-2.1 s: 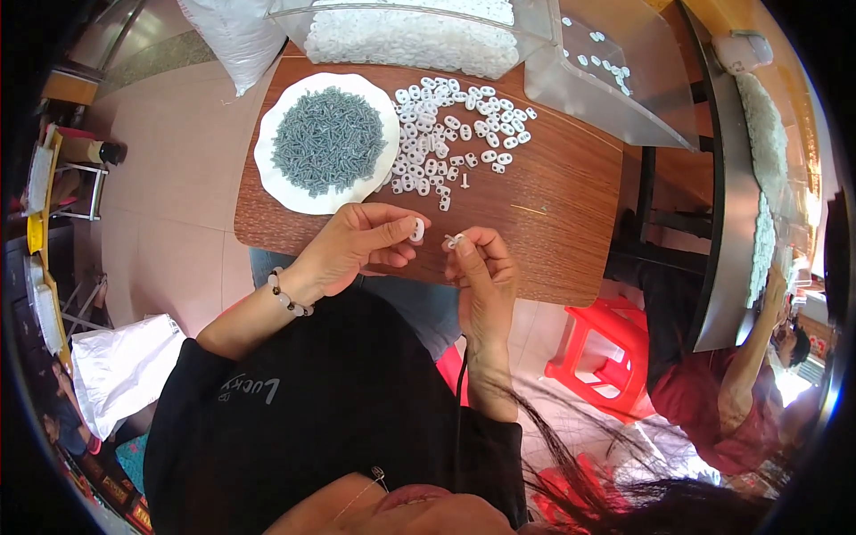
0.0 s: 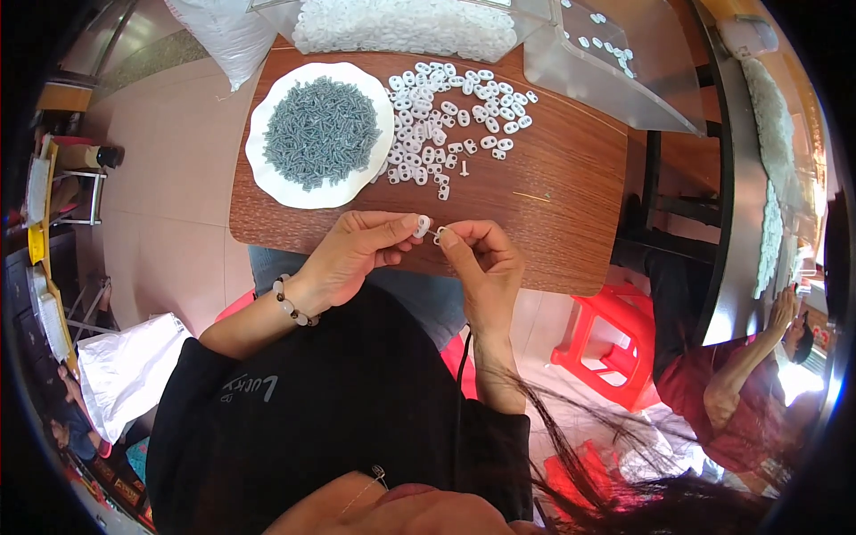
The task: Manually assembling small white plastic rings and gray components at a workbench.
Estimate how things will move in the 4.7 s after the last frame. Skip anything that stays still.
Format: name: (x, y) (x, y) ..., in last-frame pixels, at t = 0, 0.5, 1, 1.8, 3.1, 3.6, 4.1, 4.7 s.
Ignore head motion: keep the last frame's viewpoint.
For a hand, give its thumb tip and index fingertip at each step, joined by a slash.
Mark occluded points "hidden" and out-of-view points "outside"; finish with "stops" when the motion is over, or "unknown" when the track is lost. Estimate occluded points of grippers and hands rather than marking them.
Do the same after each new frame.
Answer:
white oval two-hole plastic shell: (423, 226) (420, 225) (420, 227) (424, 237) (424, 297) (427, 306) (451, 257) (447, 242)
left hand: (409, 220)/(423, 226) (408, 219)/(421, 228) (408, 222)/(423, 229) (413, 235)/(425, 237) (417, 293)/(416, 311) (424, 304)/(426, 319) (444, 242)/(449, 273) (439, 231)/(441, 260)
right hand: (446, 237)/(449, 233) (446, 238)/(448, 234) (443, 238)/(448, 235) (434, 245)/(440, 236) (419, 315)/(414, 271) (419, 318)/(419, 285) (449, 275)/(443, 232) (447, 258)/(438, 207)

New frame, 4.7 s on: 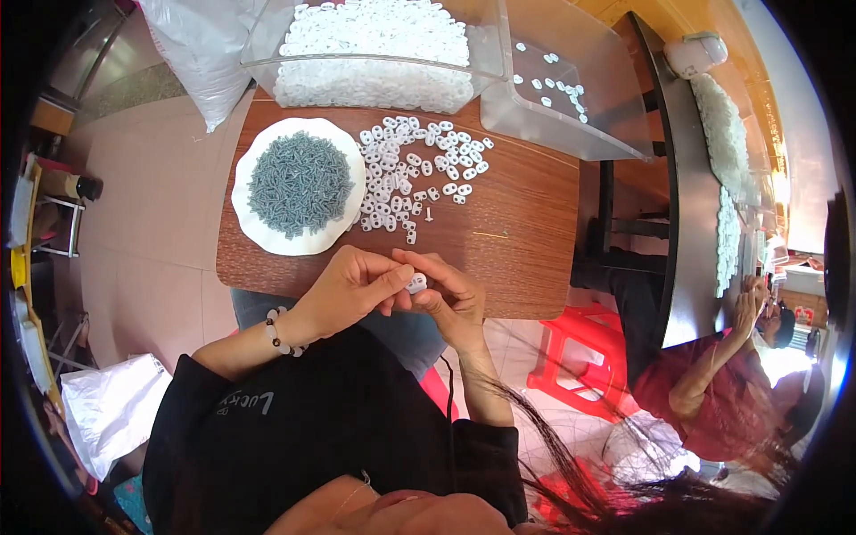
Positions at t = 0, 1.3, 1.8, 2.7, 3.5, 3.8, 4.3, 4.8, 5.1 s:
small white plastic ring insert: (433, 194) (433, 194) (433, 194) (473, 215) (485, 243) (474, 242) (433, 256) (398, 273) (401, 272)
left hand: (409, 273)/(412, 298) (379, 283)/(387, 296) (267, 483)/(343, 482) (405, 211)/(411, 200) (439, 185)/(435, 182) (398, 224)/(400, 224) (382, 261)/(388, 243) (387, 269)/(394, 253) (385, 269)/(393, 249)
right hand: (416, 296)/(407, 252) (456, 210)/(459, 204) (449, 206)/(444, 195) (470, 217)/(474, 211) (484, 249)/(484, 241) (479, 240)/(474, 227) (436, 258)/(433, 247) (404, 273)/(401, 264) (404, 274)/(403, 265)

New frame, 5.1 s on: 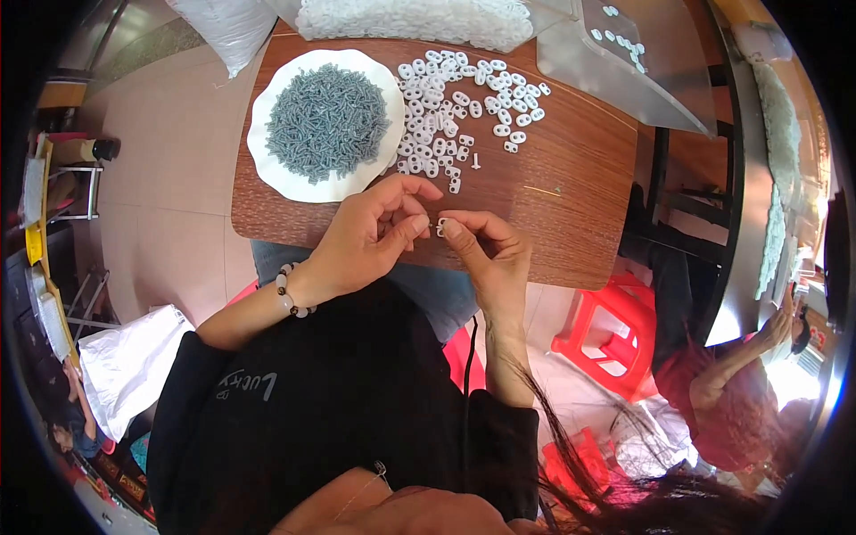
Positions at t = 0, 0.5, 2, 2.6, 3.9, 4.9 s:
left hand: (425, 221)/(435, 198) (426, 224)/(435, 201) (424, 218)/(433, 206) (418, 218)/(424, 226) stops

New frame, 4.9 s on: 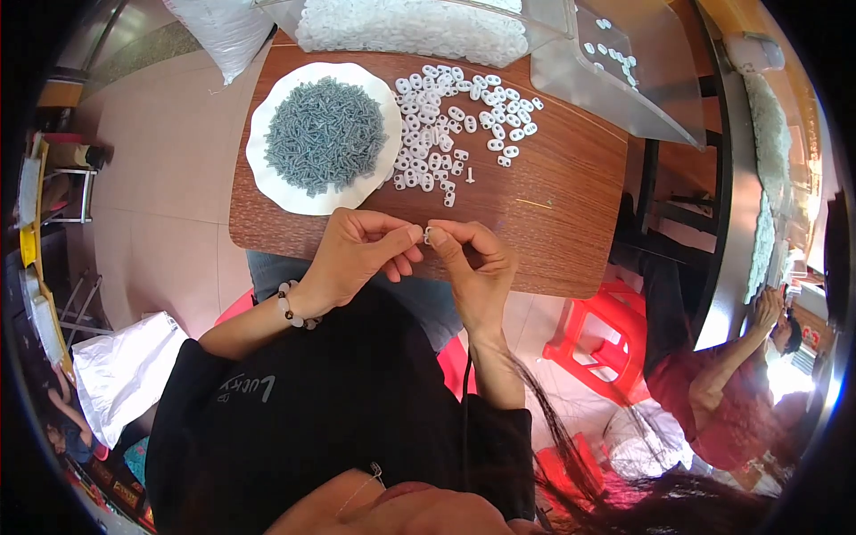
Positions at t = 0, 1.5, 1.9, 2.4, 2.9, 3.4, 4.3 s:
small white plastic ring insert: (428, 235) (432, 239) (431, 239) (496, 249) (501, 262) (498, 264) (491, 250)
small gray spring: (423, 234) (425, 237) (422, 237) (487, 245) (493, 257) (490, 259) (483, 245)
left hand: (414, 230)/(420, 237) (415, 236)/(422, 241) (413, 234)/(422, 242) (413, 200)/(419, 183) (426, 169)/(438, 156) (489, 140)/(494, 126) (451, 501)/(499, 488)
right hand: (438, 234)/(436, 227) (442, 238)/(438, 229) (439, 238)/(437, 229) (502, 249)/(502, 238) (507, 263)/(509, 253) (505, 264)/(506, 255) (497, 251)/(499, 241)

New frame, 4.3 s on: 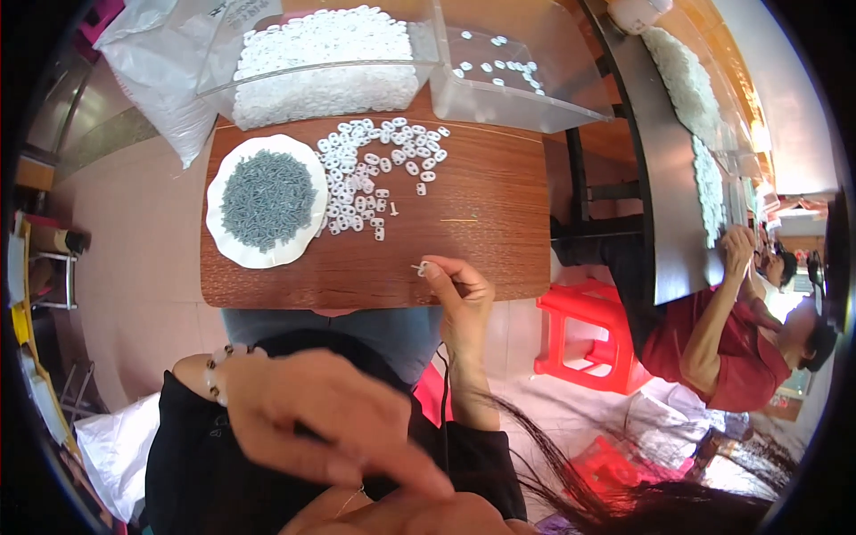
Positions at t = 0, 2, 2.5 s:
small white plastic ring insert: (423, 269) (407, 272) (404, 270)
small gray spring: (415, 266) (399, 271) (396, 269)
left hand: (380, 468)/(434, 458) (369, 242)/(388, 264) (373, 252)/(389, 262)
right hand: (428, 268)/(428, 259) (414, 268)/(412, 260) (410, 268)/(410, 261)

